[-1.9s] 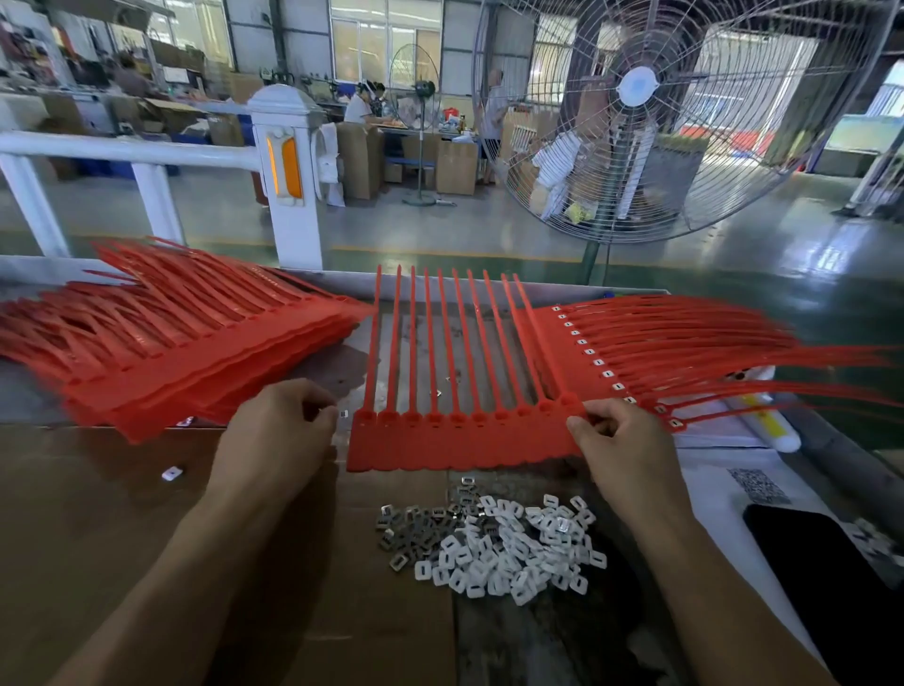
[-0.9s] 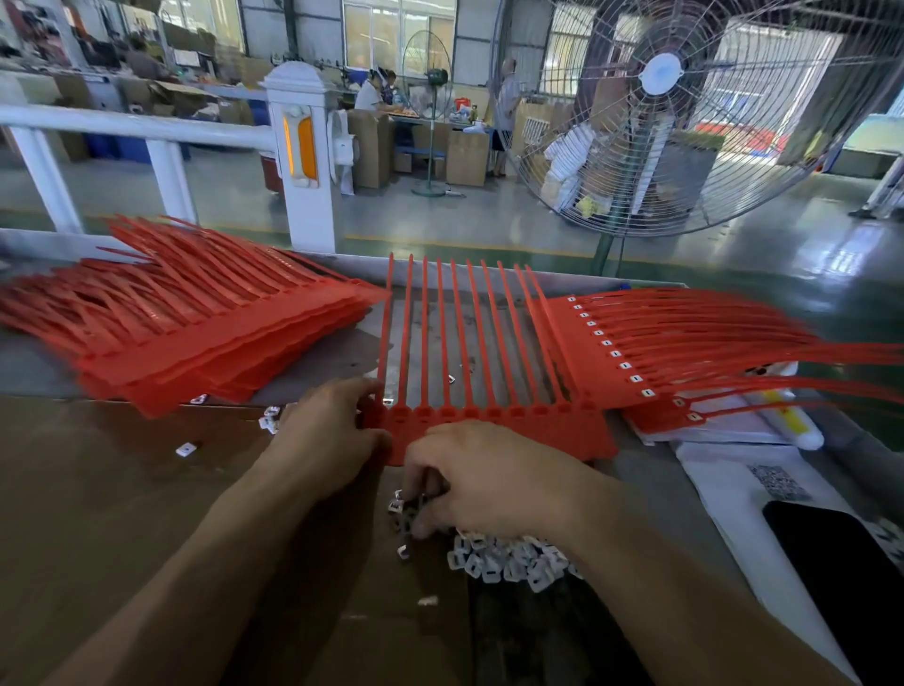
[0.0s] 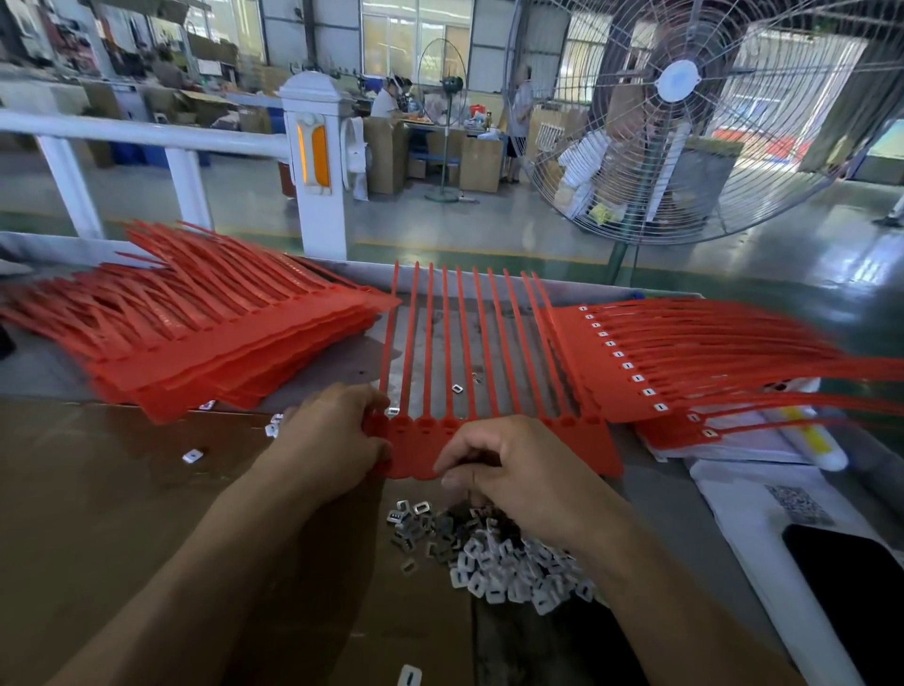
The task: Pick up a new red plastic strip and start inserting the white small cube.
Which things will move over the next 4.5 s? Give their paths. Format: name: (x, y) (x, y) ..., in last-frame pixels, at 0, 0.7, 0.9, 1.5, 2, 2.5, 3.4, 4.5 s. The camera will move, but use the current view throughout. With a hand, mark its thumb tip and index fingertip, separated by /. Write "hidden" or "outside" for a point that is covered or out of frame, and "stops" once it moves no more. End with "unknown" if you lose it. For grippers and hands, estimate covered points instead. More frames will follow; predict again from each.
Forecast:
small metal insert: (444, 475) (457, 428) (454, 430) (449, 430) (415, 412) hidden hidden hidden
small metal insert: hidden hidden hidden hidden hidden hidden (412, 506) (450, 425)
left hand: (392, 446)/(389, 394) (442, 442)/(447, 429) (454, 450)/(447, 429) (446, 442)/(450, 428) (419, 418)/(423, 408) (372, 414)/(382, 407) (367, 409)/(378, 406) (437, 430)/(450, 420)
right hand: (446, 477)/(438, 478) (462, 424)/(460, 410) (454, 425)/(455, 408) (460, 426)/(459, 412) (447, 439)/(443, 422) (436, 463)/(422, 447) (397, 519)/(403, 494) (456, 419)/(441, 403)

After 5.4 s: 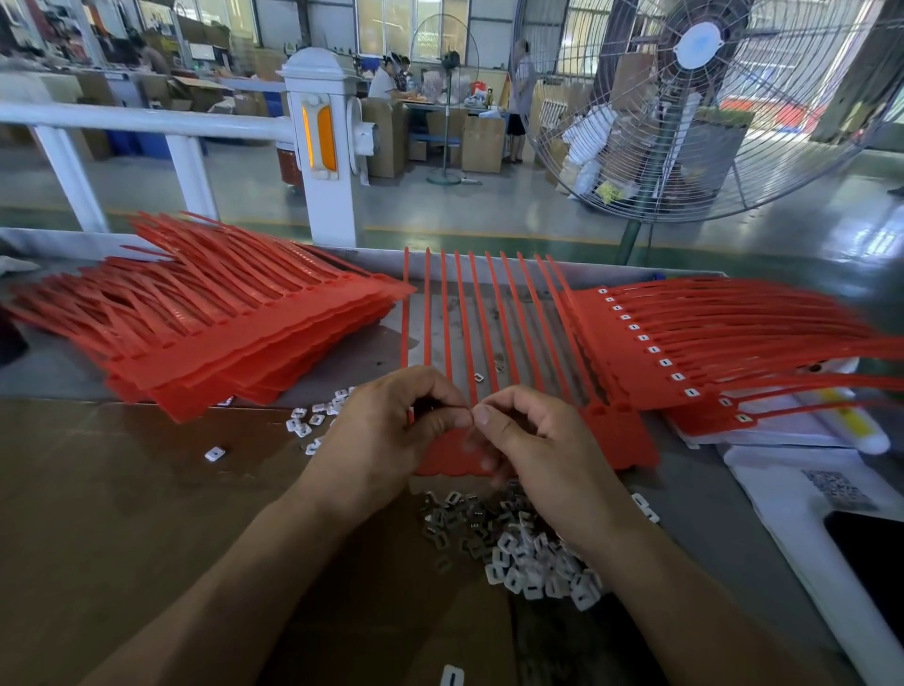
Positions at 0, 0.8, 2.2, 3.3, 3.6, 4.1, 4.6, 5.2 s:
small metal insert: (470, 412) (419, 400) hidden hidden hidden hidden hidden hidden
small metal insert: hidden hidden (483, 415) (442, 396) (453, 412) (451, 413) (449, 425) (449, 425)
left hand: (464, 415)/(462, 415) (422, 399)/(423, 393) (467, 421)/(485, 410) (445, 396)/(448, 388) (453, 404)/(451, 398) (447, 406)/(451, 398) (444, 412)/(448, 394) (440, 421)/(446, 404)
right hand: (477, 406)/(464, 421) (472, 421)/(467, 423) (490, 406)/(475, 416) (495, 393)/(482, 412) (488, 405)/(480, 419) (469, 432)/(463, 446) (445, 507)/(445, 495) (448, 511)/(457, 502)

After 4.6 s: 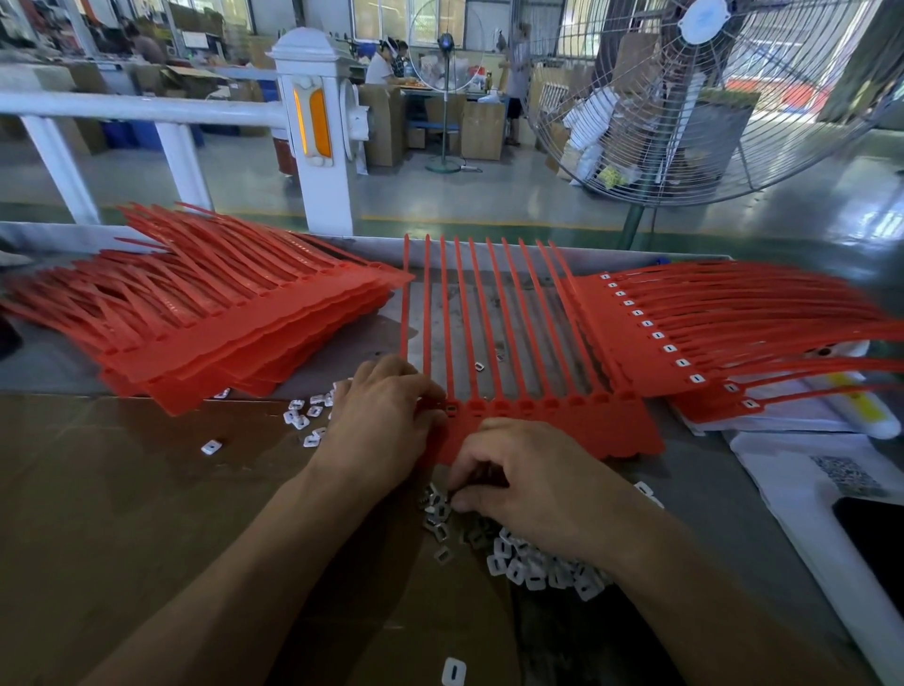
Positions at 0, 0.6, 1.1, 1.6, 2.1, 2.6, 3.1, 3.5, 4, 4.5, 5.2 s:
small metal insert: hidden (452, 498) (461, 447) (488, 402) (467, 411) (476, 418) stops
small metal insert: hidden hidden hidden hidden hidden hidden (431, 506) (430, 504) (455, 483) (503, 419) (499, 413)
left hand: (444, 404)/(448, 385) (440, 412)/(447, 395) (443, 419)/(450, 400) (445, 421)/(447, 403) stops
right hand: (446, 498)/(445, 487) (449, 502)/(458, 494) (463, 449)/(457, 451) (488, 400)/(474, 385) (478, 413)/(467, 401) (494, 415)/(476, 397) (429, 502)/(422, 484) (431, 509)/(425, 493) (455, 481)/(451, 478) (503, 414)/(487, 406) (506, 402)/(490, 398)

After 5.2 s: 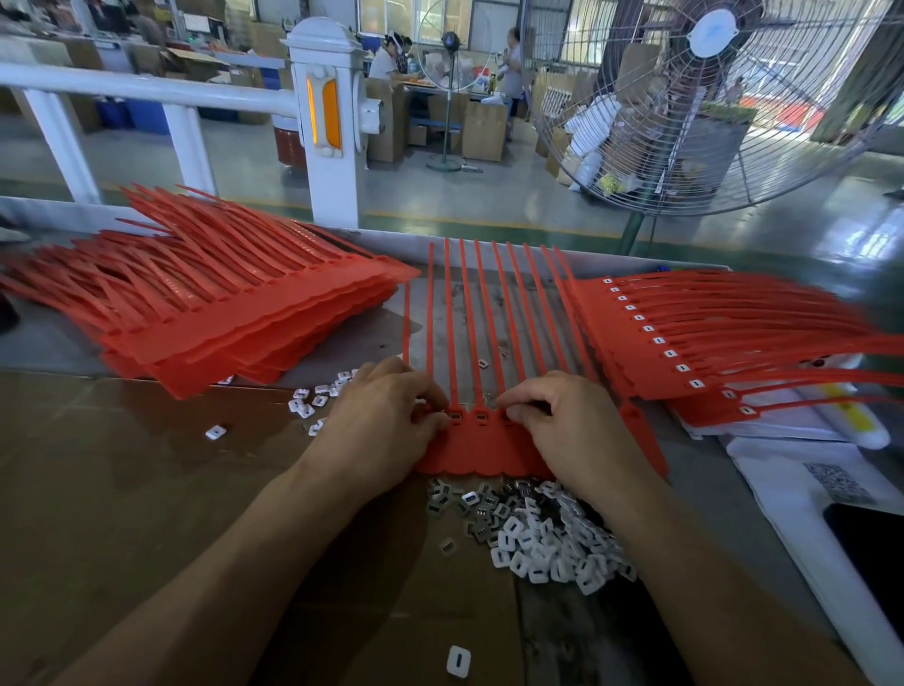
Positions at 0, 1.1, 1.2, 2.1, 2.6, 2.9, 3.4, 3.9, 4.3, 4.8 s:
small metal insert: hidden (461, 504) (467, 484) (531, 417) (534, 415) hidden hidden hidden hidden (531, 417)
small metal insert: hidden hidden hidden hidden hidden hidden hidden (479, 493) (491, 430) (557, 399)
right hand: (510, 401)/(495, 396) (459, 493)/(467, 490) (465, 477)/(470, 478) (529, 407)/(523, 413) (537, 399)/(528, 401) (510, 427)/(505, 426) (474, 494)/(478, 485) (475, 490)/(482, 485) (494, 434)/(487, 431) (564, 388)/(556, 397)

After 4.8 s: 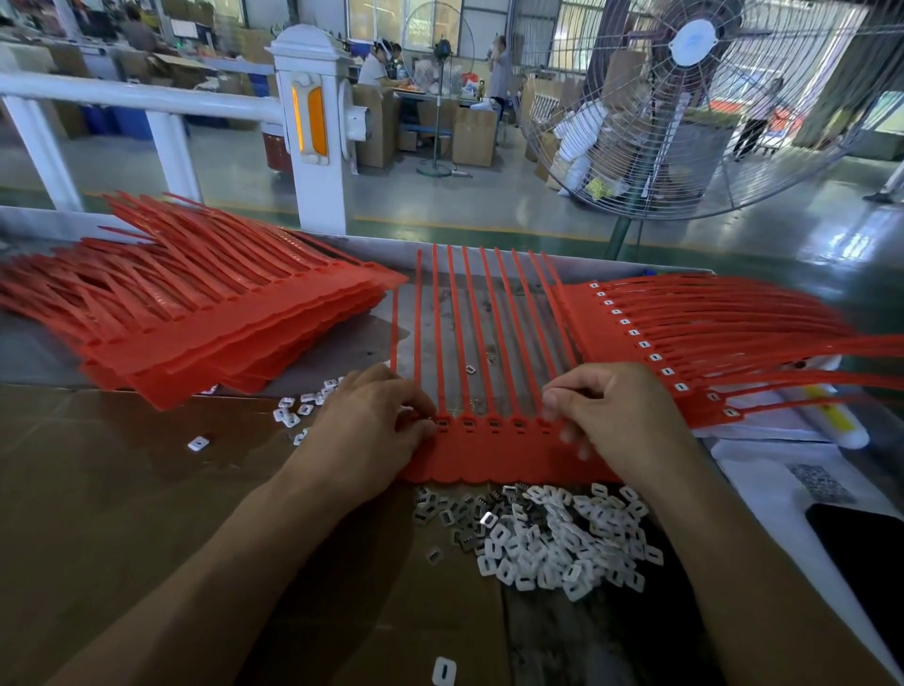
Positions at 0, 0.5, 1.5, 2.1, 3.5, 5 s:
small metal insert: (544, 402) (544, 417) hidden hidden (544, 422) (544, 422)
small metal insert: hidden hidden hidden (454, 504) (582, 406) hidden
right hand: (550, 391)/(543, 400) (545, 406)/(545, 416) (513, 412)/(514, 418) (452, 501)/(454, 495) (583, 402)/(580, 410) (526, 404)/(527, 410)

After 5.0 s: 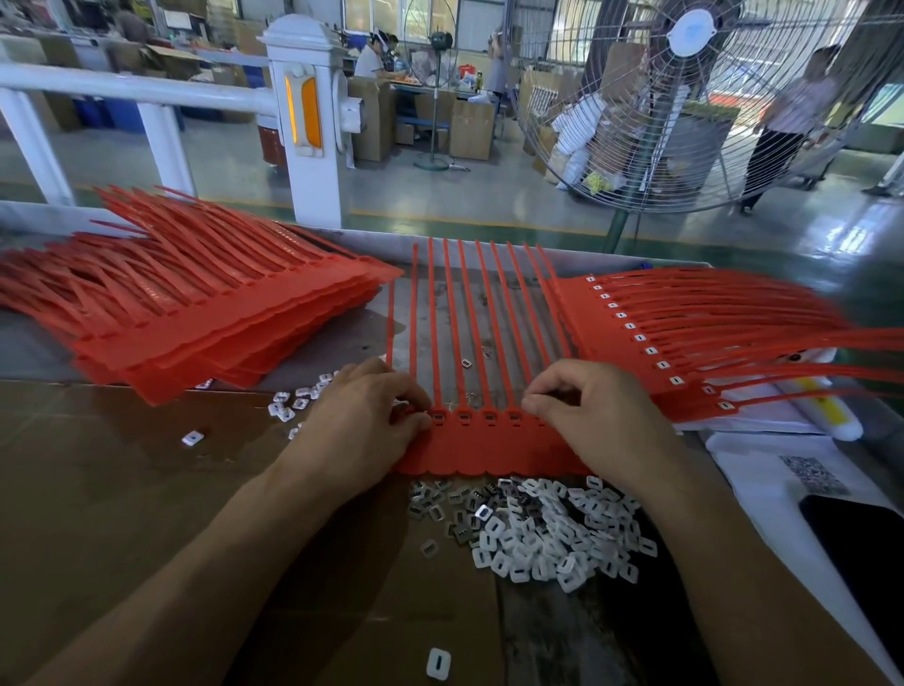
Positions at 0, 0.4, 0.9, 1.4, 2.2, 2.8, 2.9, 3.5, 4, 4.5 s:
small metal insert: hidden (450, 487) (448, 488) (606, 396) (584, 405) (586, 414) (587, 414) hidden hidden hidden
small metal insert: hidden hidden hidden hidden hidden hidden hidden hidden (462, 512) (474, 477)
right hand: (521, 399)/(523, 405) (447, 489)/(449, 481) (451, 489)/(454, 486) (605, 392)/(602, 392) (588, 400)/(576, 401) (592, 406)/(584, 406) (597, 407)/(583, 407) (519, 442)/(514, 434) (462, 511)/(455, 499) (472, 472)/(474, 474)

